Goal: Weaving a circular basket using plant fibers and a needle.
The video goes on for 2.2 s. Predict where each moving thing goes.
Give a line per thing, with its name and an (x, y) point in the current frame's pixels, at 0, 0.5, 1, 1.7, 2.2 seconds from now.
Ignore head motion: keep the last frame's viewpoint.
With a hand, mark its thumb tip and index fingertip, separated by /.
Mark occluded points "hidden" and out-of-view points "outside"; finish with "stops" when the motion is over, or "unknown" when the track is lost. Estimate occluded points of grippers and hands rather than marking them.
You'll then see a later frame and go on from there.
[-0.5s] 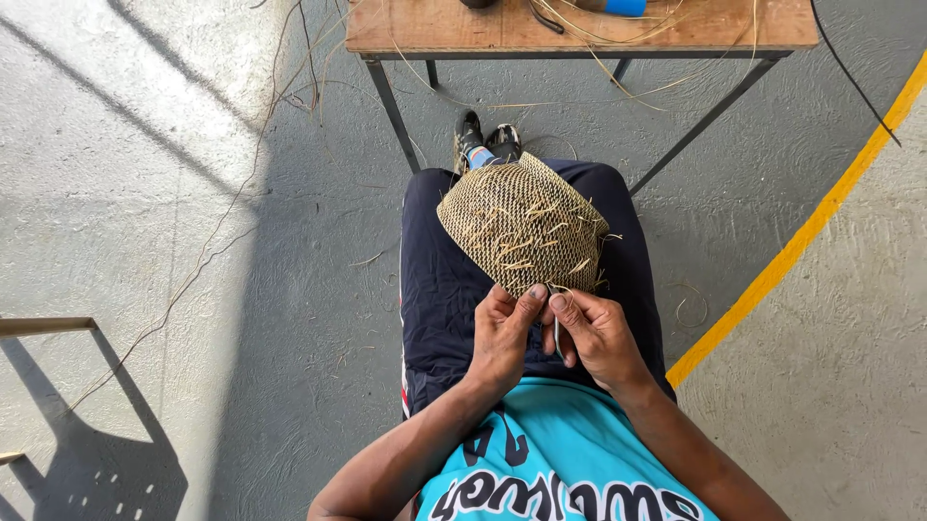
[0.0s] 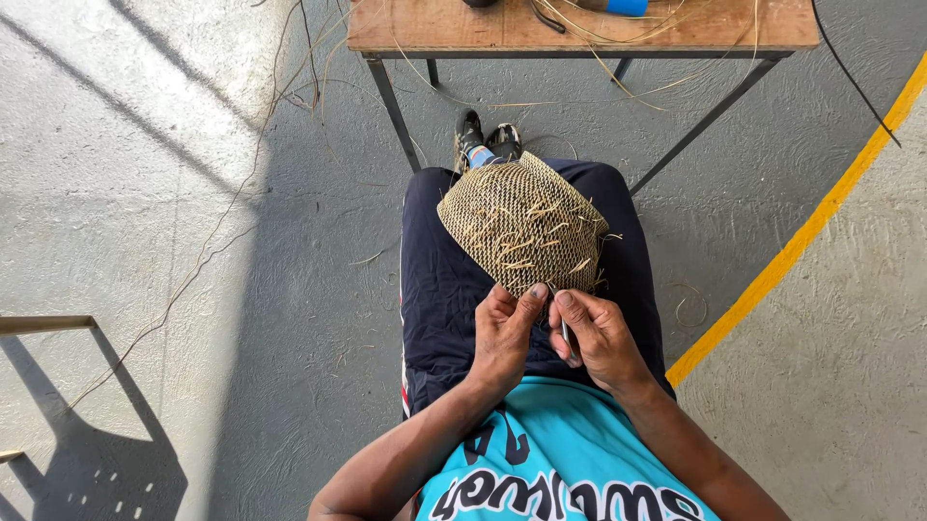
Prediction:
left hand: (537, 291)/(538, 295) (533, 289)/(536, 299) (536, 291)/(539, 303) (532, 284)/(536, 280) (514, 279)/(524, 283)

